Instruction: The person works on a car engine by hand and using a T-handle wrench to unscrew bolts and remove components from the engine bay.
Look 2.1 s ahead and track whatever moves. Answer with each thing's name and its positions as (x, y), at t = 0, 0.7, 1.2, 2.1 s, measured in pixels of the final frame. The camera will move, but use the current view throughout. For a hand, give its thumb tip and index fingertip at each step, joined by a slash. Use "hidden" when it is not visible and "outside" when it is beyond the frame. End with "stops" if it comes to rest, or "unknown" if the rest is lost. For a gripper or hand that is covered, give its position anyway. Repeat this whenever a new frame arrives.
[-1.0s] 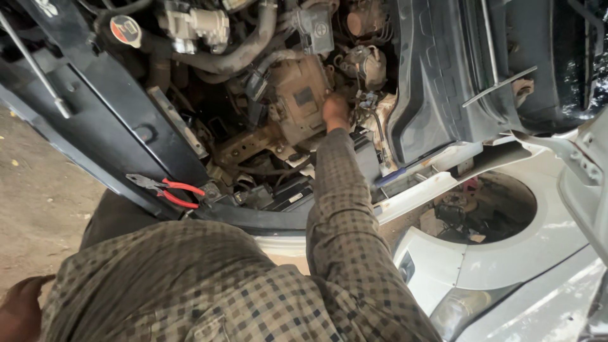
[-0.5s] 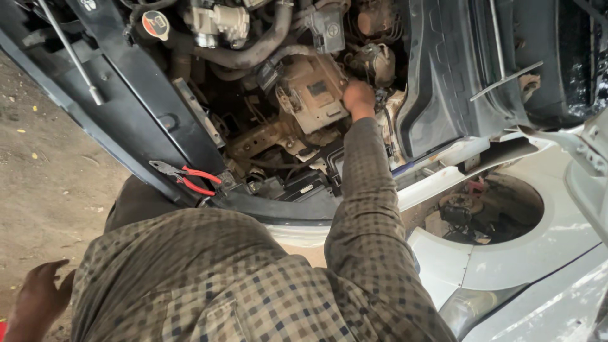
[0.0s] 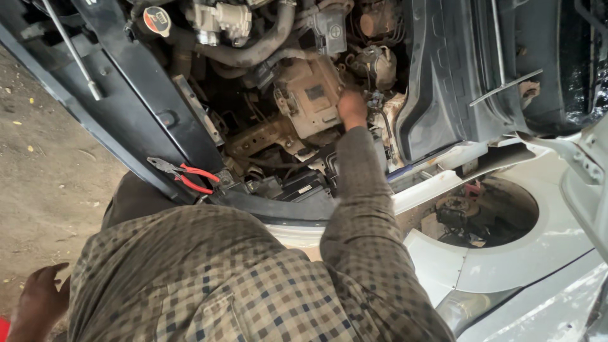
dusty brown battery tray: (312, 95) (309, 102) (318, 98) (337, 129)
left hand: (76, 270)/(66, 258) (139, 173)/(138, 166) (281, 70)/(280, 64) (305, 59)/(306, 54)
right hand: (340, 87)/(341, 90) (340, 93)/(339, 98) (340, 79)/(345, 93) (343, 129)/(362, 130)

